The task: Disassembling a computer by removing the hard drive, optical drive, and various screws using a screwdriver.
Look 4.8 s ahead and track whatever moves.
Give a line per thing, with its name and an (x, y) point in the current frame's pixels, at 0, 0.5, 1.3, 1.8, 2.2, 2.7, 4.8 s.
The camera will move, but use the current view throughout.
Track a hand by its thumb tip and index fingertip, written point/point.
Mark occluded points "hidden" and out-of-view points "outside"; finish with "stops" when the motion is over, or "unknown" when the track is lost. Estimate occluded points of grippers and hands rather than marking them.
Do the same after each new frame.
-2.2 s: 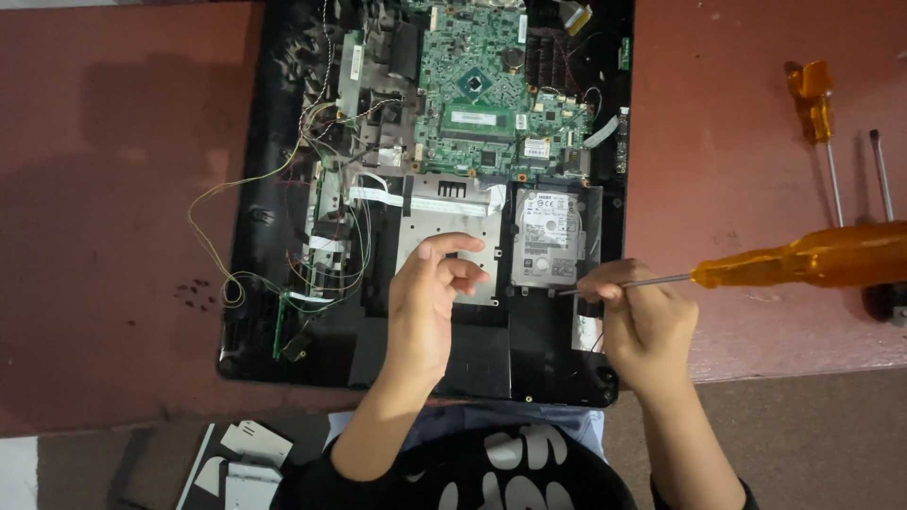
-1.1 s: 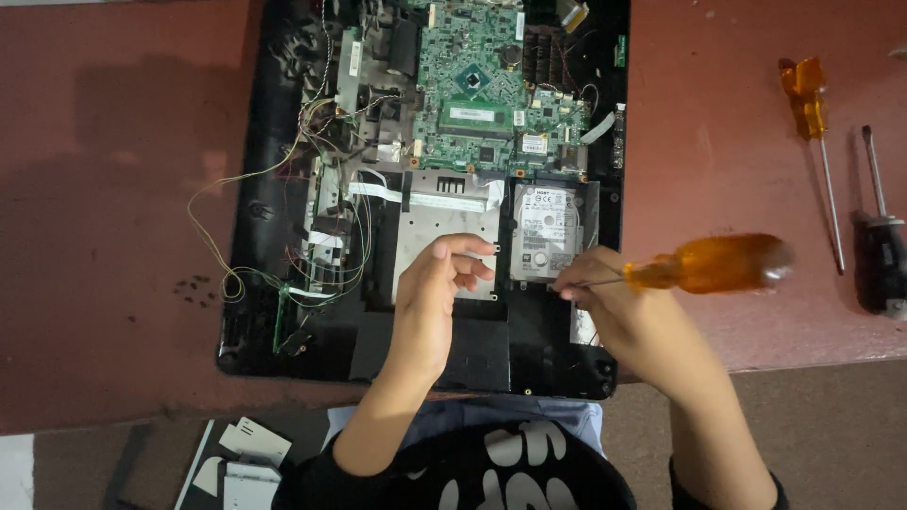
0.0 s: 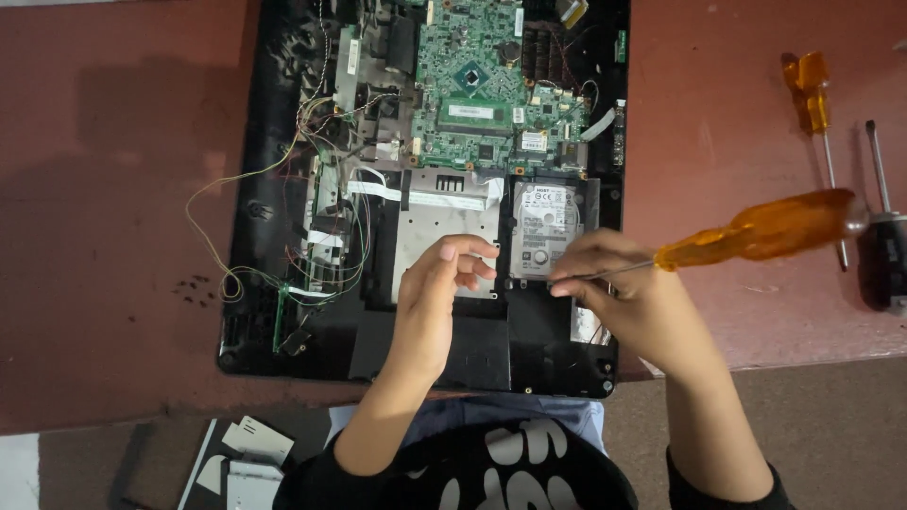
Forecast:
orange-handled screwdriver: (694, 252) (684, 264) (636, 279) (640, 291) (647, 277) (644, 296) (673, 275)
left hand: (444, 249)/(491, 260) (449, 249)/(492, 262) (643, 322)/(661, 240) (632, 301)/(681, 273) (642, 323)/(652, 260) (615, 282)/(654, 307) (669, 277)/(648, 304)
right hand: (548, 290)/(550, 280) (571, 290)/(585, 288) (577, 296)/(589, 284) (816, 354)/(794, 271) (639, 309)/(723, 238) (669, 263)/(683, 219) (734, 277)/(716, 242)

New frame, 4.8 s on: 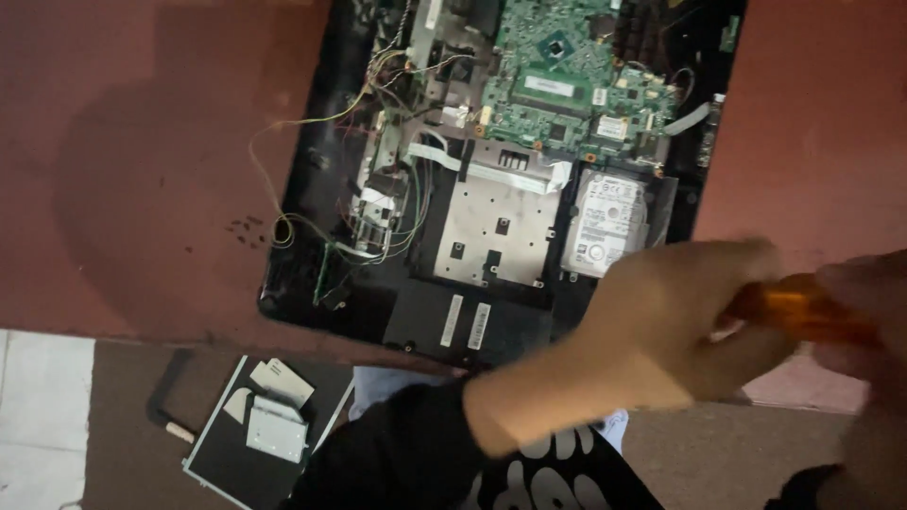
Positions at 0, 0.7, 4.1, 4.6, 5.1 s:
orange-handled screwdriver: (772, 305) (739, 327) (626, 397) hidden hidden
left hand: (787, 309)/(749, 333) (744, 373)/(703, 363) unknown
right hand: (837, 317)/(822, 275) (755, 366)/(771, 235) (494, 397)/(501, 400) (539, 370)/(518, 357) (479, 382)/(471, 379)

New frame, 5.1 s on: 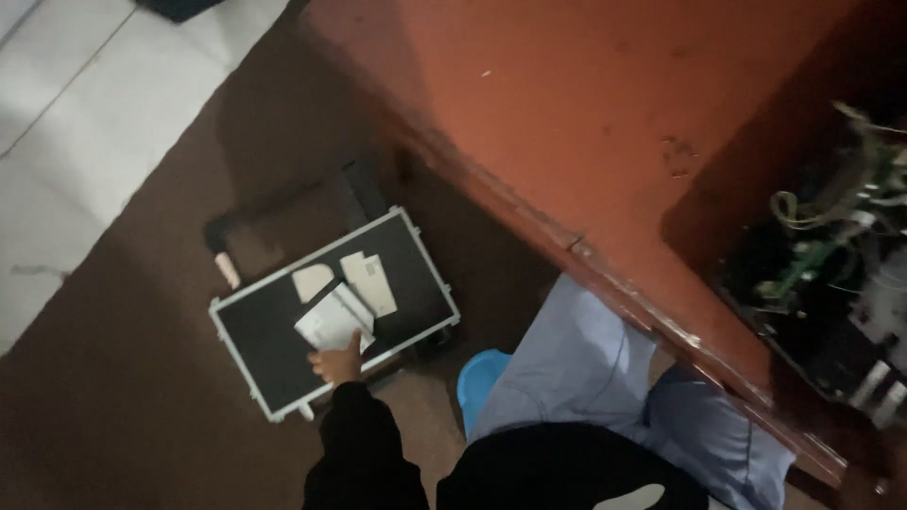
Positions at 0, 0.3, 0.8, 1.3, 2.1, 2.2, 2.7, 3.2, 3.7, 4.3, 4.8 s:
silver optical drive: (335, 322) (336, 320) (330, 270) outside outside (765, 504) (900, 450) outside outside outside outside
open black computer chassis: (850, 241) (850, 241) (850, 241) (850, 241) (850, 241) (863, 214) (742, 293) (741, 305) (659, 285) (649, 284) (656, 288)
left hand: (356, 332)/(313, 358) (348, 336)/(321, 355) (324, 311)/(306, 289) (881, 421)/(850, 357) (822, 277)/(818, 247) (741, 210)/(704, 209) outside outside outside outside outside
right hand: (845, 437)/(834, 429) (842, 459)/(850, 428) (828, 416)/(881, 399) outside outside outside outside outside outside outside outside

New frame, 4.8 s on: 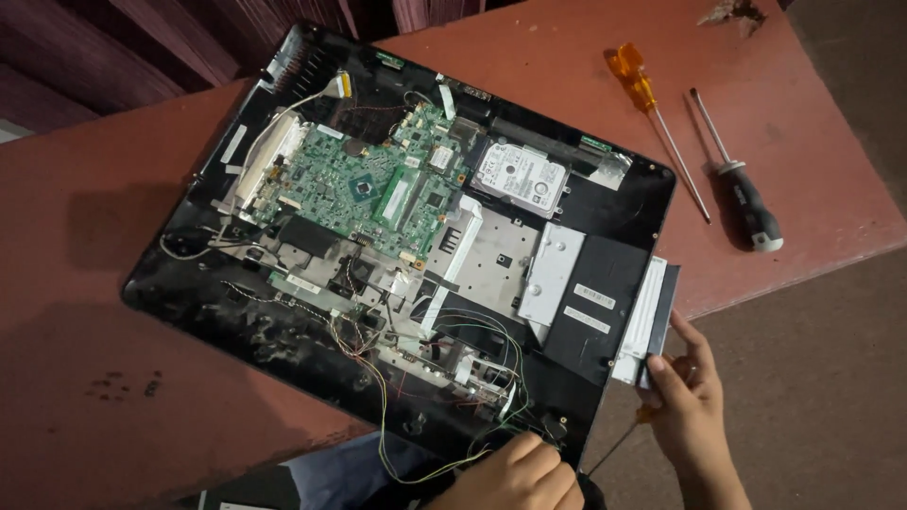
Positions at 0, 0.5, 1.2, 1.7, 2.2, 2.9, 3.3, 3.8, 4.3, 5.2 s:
orange-handled screwdriver: (643, 415) (633, 413) (624, 393) (627, 396) (615, 393) (616, 387) (612, 388) (607, 393) stops
silver optical drive: (595, 303) (532, 274) (521, 271) (522, 270) (526, 269) (523, 268) stops
left hand: (586, 494)/(546, 509) (591, 504)/outside (509, 326)/(457, 292) (497, 297)/(447, 294) (473, 303)/(482, 284) (489, 291)/(472, 249) (489, 286)/(460, 244) (494, 278)/(454, 280) (492, 283)/(453, 274) (502, 260)/(465, 227)
right hand: (650, 363)/(671, 314) (636, 356)/(637, 308) (616, 322)/(617, 314) (618, 325)/(619, 311) (618, 331)/(622, 315) (618, 328)/(629, 311) (617, 331)/(639, 323) (612, 335)/(641, 315) (610, 337)/(624, 302) (612, 333)/(609, 308)

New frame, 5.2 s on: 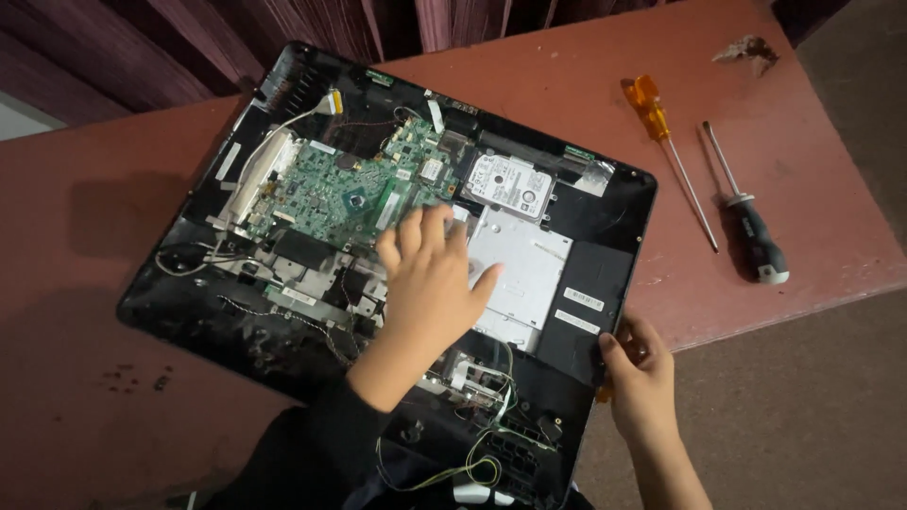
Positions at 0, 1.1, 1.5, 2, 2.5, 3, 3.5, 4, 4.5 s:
orange-handled screwdriver: (604, 394) hidden hidden hidden hidden hidden (637, 409) (606, 392) (605, 393)
silver optical drive: (516, 276) (521, 276) (532, 294) (520, 295) (519, 302) (521, 302) (512, 286) (511, 300) (510, 301)
open black computer chassis: (390, 269) (431, 268) (431, 287) (407, 268) (398, 256) (402, 252) stops
left hand: (499, 266)/(462, 234) (210, 195)/(185, 160) (215, 218)/(208, 202) (440, 274)/(460, 205) (448, 312)/(498, 198) (455, 315)/(496, 194) (438, 309)/(494, 180) (452, 313)/(500, 193) (448, 312)/(490, 217)
right hand: (608, 334)/(603, 310) (617, 324)/(626, 323) (629, 348)/(639, 339) (617, 346)/(625, 337) (609, 348)/(614, 333) (613, 353)/(639, 331) (657, 356)/(671, 323) (590, 330)/(601, 322) (593, 332)/(609, 340)

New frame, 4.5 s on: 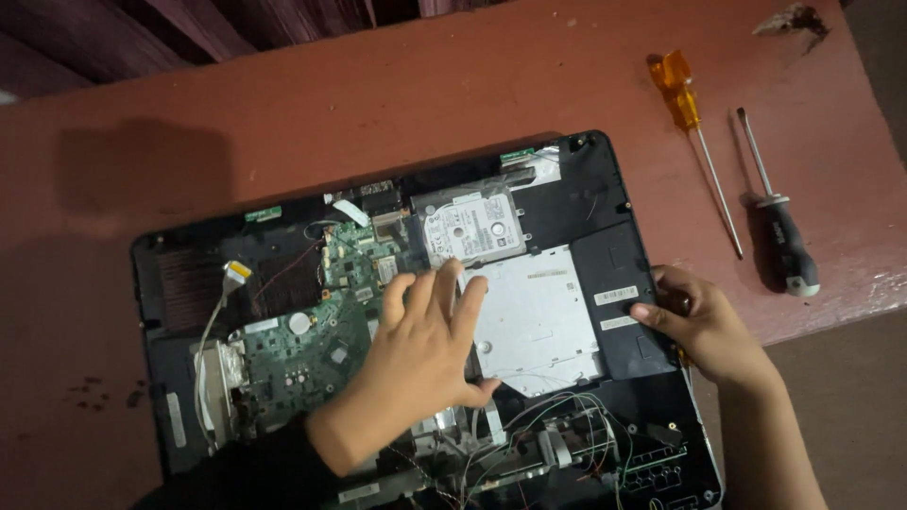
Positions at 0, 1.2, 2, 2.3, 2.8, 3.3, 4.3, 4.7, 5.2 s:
orange-handled screwdriver: (683, 357) (817, 294) (788, 291) (769, 280) (816, 271) (802, 266) (669, 213) stops
left hand: (497, 386)/(476, 281) (233, 403)/(158, 333) (231, 403)/(155, 356) (232, 409)/(158, 358) (231, 406)/(159, 357) (233, 409)/(159, 356) (484, 376)/(465, 279) (498, 380)/(476, 269) (496, 390)/(477, 261)
right hand: (632, 306)/(649, 301) (876, 283)/(890, 288) (838, 291)/(880, 283) (811, 270)/(856, 262) (858, 259)/(862, 262) (841, 246)/(886, 232) (657, 313)/(657, 265) (655, 310)/(656, 262) (644, 314)/(649, 281)

